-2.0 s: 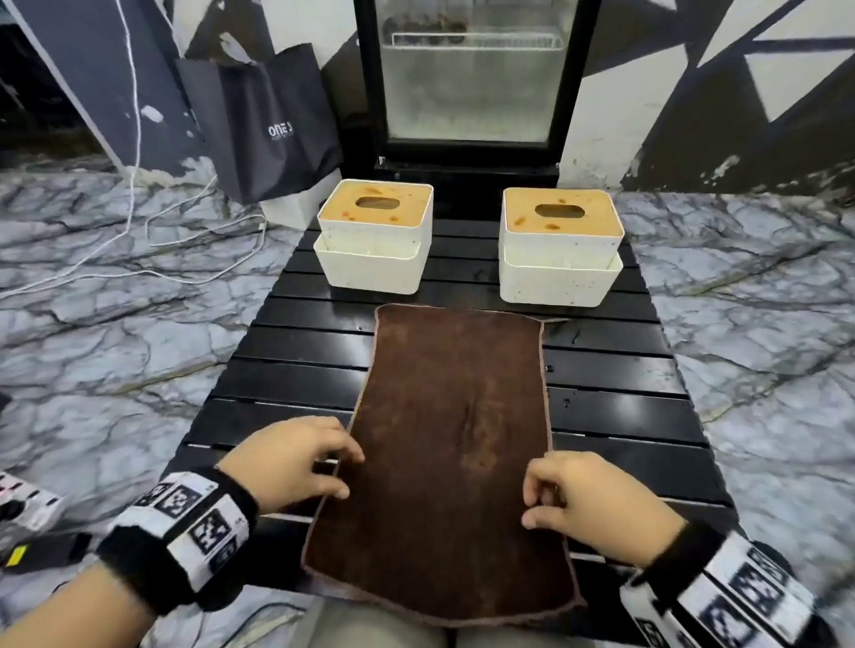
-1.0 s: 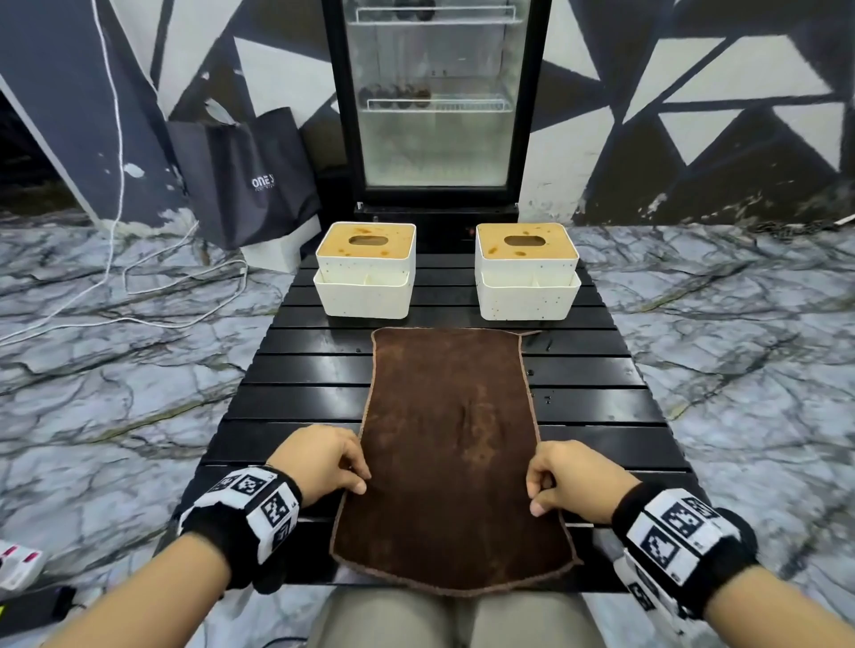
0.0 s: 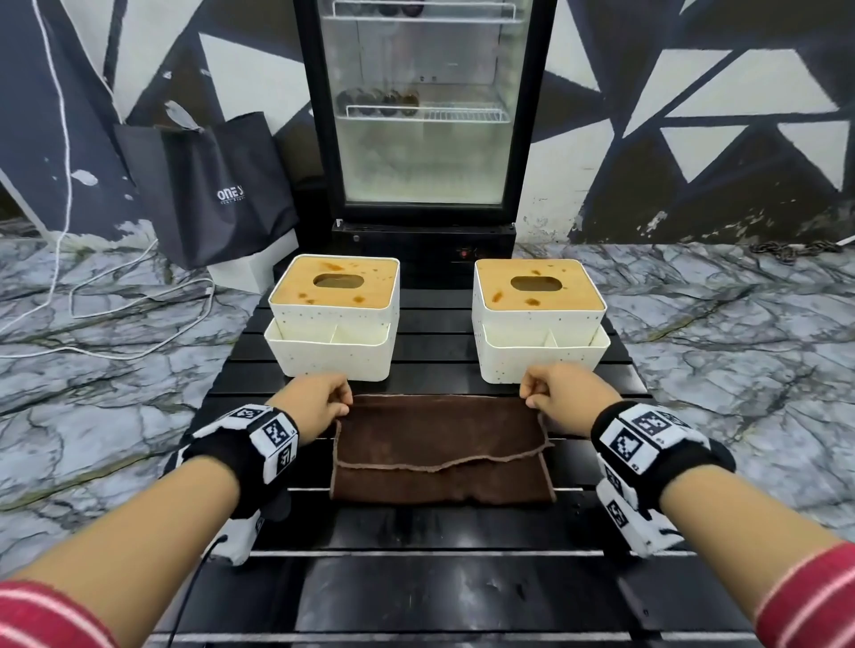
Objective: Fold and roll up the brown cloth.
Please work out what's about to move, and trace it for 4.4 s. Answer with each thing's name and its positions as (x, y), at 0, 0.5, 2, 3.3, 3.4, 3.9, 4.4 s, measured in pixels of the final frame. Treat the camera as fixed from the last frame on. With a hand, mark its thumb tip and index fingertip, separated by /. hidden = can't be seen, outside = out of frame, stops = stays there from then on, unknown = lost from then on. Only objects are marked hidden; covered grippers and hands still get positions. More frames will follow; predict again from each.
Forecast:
brown cloth: (442, 448) (441, 447) (464, 606) (461, 550) (458, 552) (457, 547) (425, 554)
left hand: (343, 408)/(346, 405) (348, 406)/(351, 403) outside (347, 537)/(350, 521) (348, 563)/(354, 538) (346, 571)/(357, 529) (350, 570)/(357, 527)
right hand: (535, 398)/(527, 402) (528, 405)/(521, 410) outside (567, 540)/(557, 515) (567, 563)/(557, 526) (565, 572)/(568, 522) (493, 540)/(501, 523)

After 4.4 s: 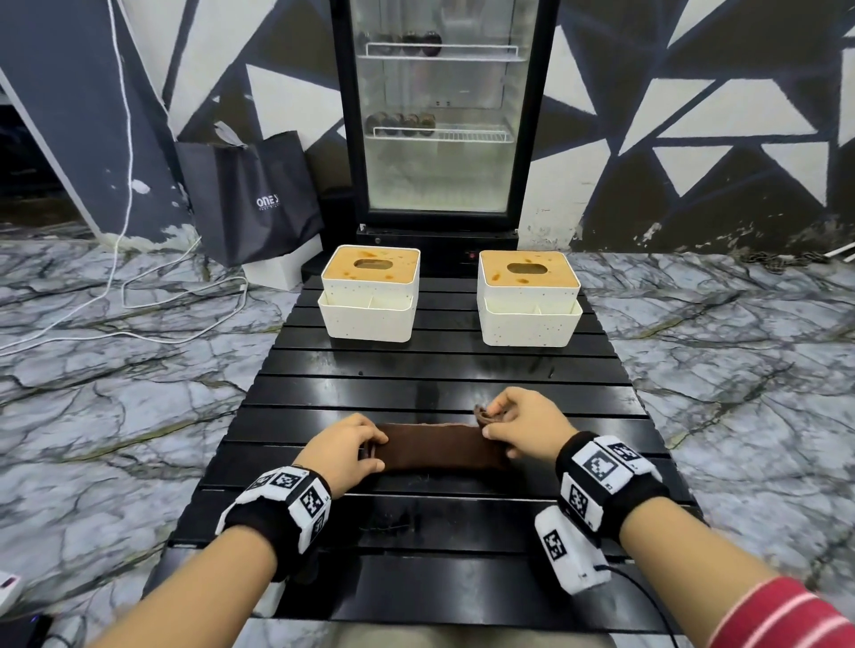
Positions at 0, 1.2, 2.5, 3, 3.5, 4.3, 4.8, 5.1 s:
brown cloth: (438, 446) (425, 447) (482, 442) (486, 446) (456, 439) (436, 460) (454, 469) (506, 479)
left hand: (384, 460)/(389, 435) (383, 462)/(388, 435) (472, 449)/(483, 413) (474, 447)/(486, 415) (424, 458)/(414, 407) (423, 479)/(411, 417) (424, 475)/(410, 420) (470, 481)/(448, 427)
right hand: (487, 433)/(492, 420) (480, 454)/(481, 409) (492, 526)/(499, 445) (491, 523)/(500, 443) (465, 437)/(440, 412) (432, 474)/(416, 432) (449, 483)/(436, 437) (492, 494)/(482, 443)

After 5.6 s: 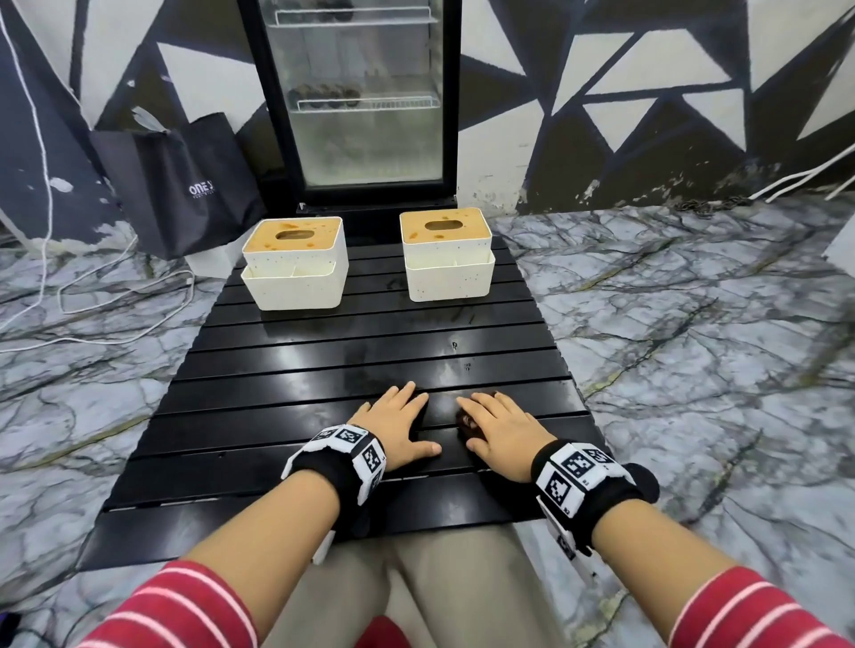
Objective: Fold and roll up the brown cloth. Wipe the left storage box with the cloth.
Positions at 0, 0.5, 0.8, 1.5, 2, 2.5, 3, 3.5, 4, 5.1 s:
brown cloth: (469, 424) (465, 421) hidden hidden hidden hidden (501, 408) (501, 408) hidden (463, 422)
white storage box with wooden lid: (295, 263) (295, 263) (295, 263) (292, 258) (296, 266) (310, 311) (350, 370) (367, 398) stops
left hand: (440, 445)/(426, 389) (430, 443)/(425, 390) (373, 406)/(371, 362) (267, 285)/(251, 238) (269, 289)/(261, 251) (280, 342)/(271, 299) (314, 421)/(306, 365) (331, 451)/(323, 389) (348, 453)/(324, 397) (446, 382)/(433, 336)
right hand: (466, 438)/(459, 394) (461, 441)/(453, 397) (410, 398)/(409, 360) (325, 280)/(323, 241) (324, 282)/(320, 248) (349, 333)/(339, 293) (399, 411)/(386, 356) (422, 443)/(408, 382) (454, 411)/(452, 355) (463, 434)/(450, 398)

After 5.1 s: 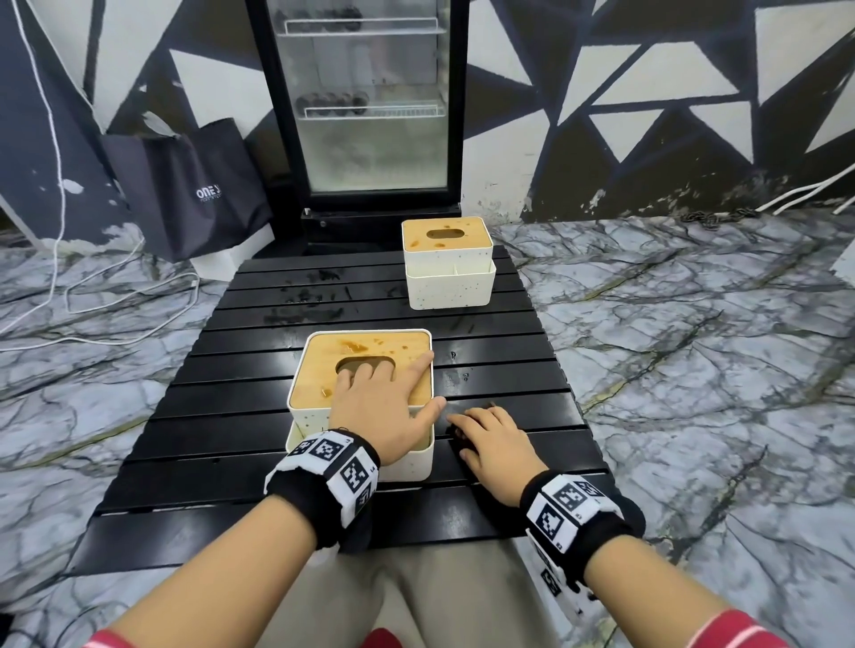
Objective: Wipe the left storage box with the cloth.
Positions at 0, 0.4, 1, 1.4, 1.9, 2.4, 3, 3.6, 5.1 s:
brown cloth: (460, 433) (461, 435) (466, 352) (445, 368) (438, 344) (445, 348) (427, 336) (435, 345) (442, 317)
white storage box with wooden lid: (363, 401) (362, 392) (387, 340) (375, 346) (379, 341) (378, 341) (387, 336) stops
left hand: (442, 393)/(431, 346) (439, 380)/(425, 334) (413, 335)/(377, 273) (400, 344)/(362, 278) (400, 339)/(370, 271) (409, 357)/(369, 269) (419, 353)/(391, 270) (415, 353)/(381, 269) (412, 345)/(386, 267)
right hand: (459, 446)/(447, 409) (467, 445)/(451, 412) (459, 356)/(458, 321) (443, 372)/(439, 335) (436, 351)/(428, 316) (443, 353)/(435, 317) (427, 343)/(415, 304) (434, 350)/(424, 312) (438, 323)/(432, 285)

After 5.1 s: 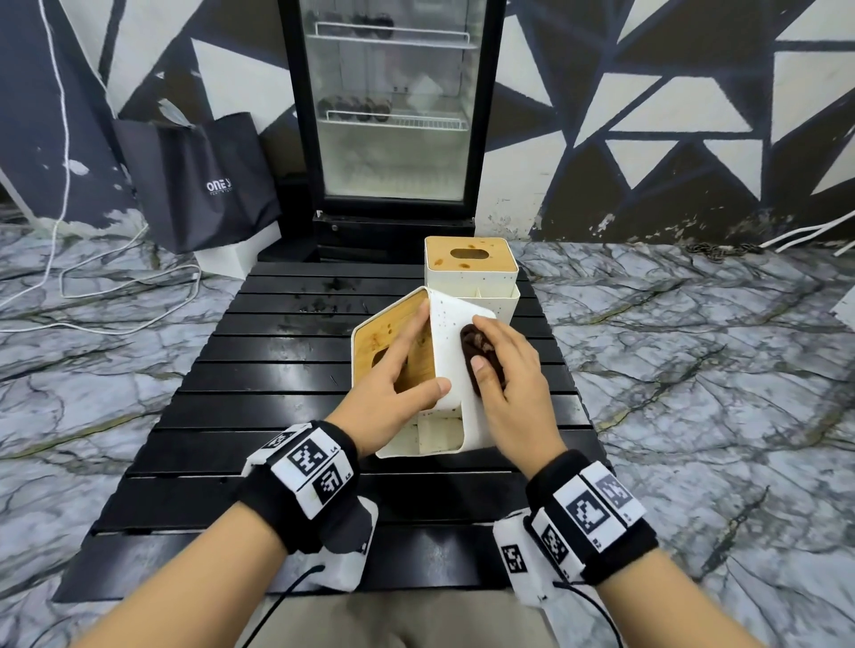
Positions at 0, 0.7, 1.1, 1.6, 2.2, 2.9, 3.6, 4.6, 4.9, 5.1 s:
brown cloth: (478, 350) (490, 323) (473, 348) (475, 329) (463, 308) (469, 378) (494, 384) (480, 357) (464, 324) (462, 326)
left hand: (451, 381)/(431, 298) (456, 383)/(441, 298) (462, 379)/(443, 296) (477, 382)/(459, 295) (463, 377)/(447, 298) (445, 371)/(422, 293) (444, 368)/(419, 291) (445, 373)/(437, 294) stops
right hand: (478, 359)/(472, 317) (489, 324)/(485, 289) (473, 355)/(467, 313) (473, 331)/(468, 292) (462, 309)/(457, 271) (478, 386)/(465, 341) (502, 385)/(489, 347) (487, 363)/(476, 323) (470, 332)/(462, 292) (466, 330)/(457, 290)

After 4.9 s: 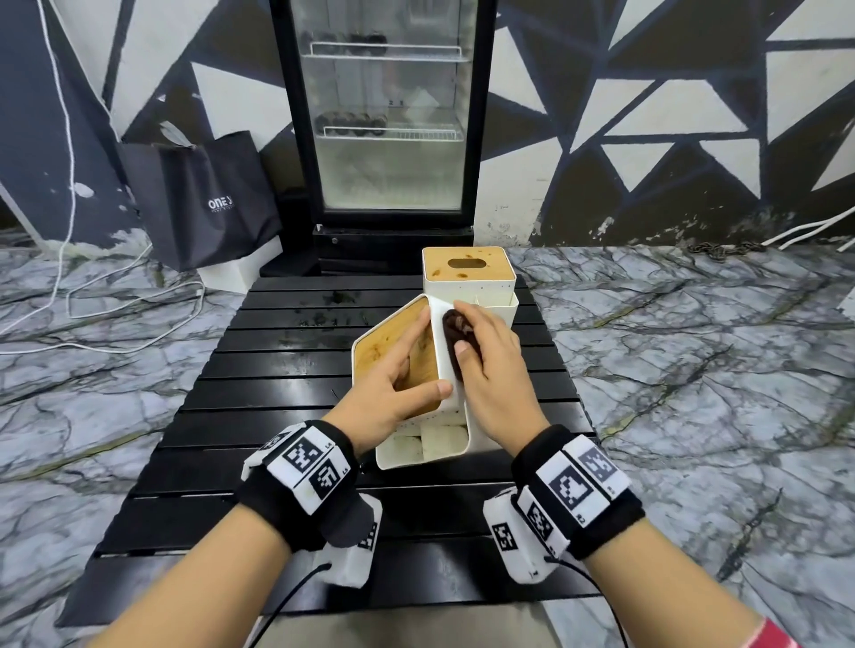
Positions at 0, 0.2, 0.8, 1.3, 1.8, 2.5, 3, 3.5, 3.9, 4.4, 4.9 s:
brown cloth: (460, 335) (457, 338) (472, 323) (487, 352) (496, 383) (498, 403) (488, 392) (463, 394) (454, 391) (445, 396) (454, 400)
white storage box with wooden lid: (425, 381) (424, 382) (432, 387) (433, 409) (430, 409) (429, 408) (426, 393) stops
left hand: (444, 388)/(434, 309) (439, 391)/(430, 312) (446, 402)/(435, 315) (425, 417)/(410, 316) (431, 446)/(428, 367) (444, 428)/(407, 340) (452, 428)/(418, 329) (458, 416)/(420, 322) (444, 410)/(418, 322) (443, 411)/(411, 323) (449, 410)/(418, 322)
right hand: (466, 343)/(457, 303) (462, 341)/(451, 302) (475, 325)/(465, 291) (493, 352)/(475, 312) (500, 381)/(484, 341) (502, 404)/(485, 364) (494, 396)/(483, 360) (467, 398)/(453, 361) (458, 395)/(443, 355) (451, 401)/(436, 360) (458, 404)/(443, 365)

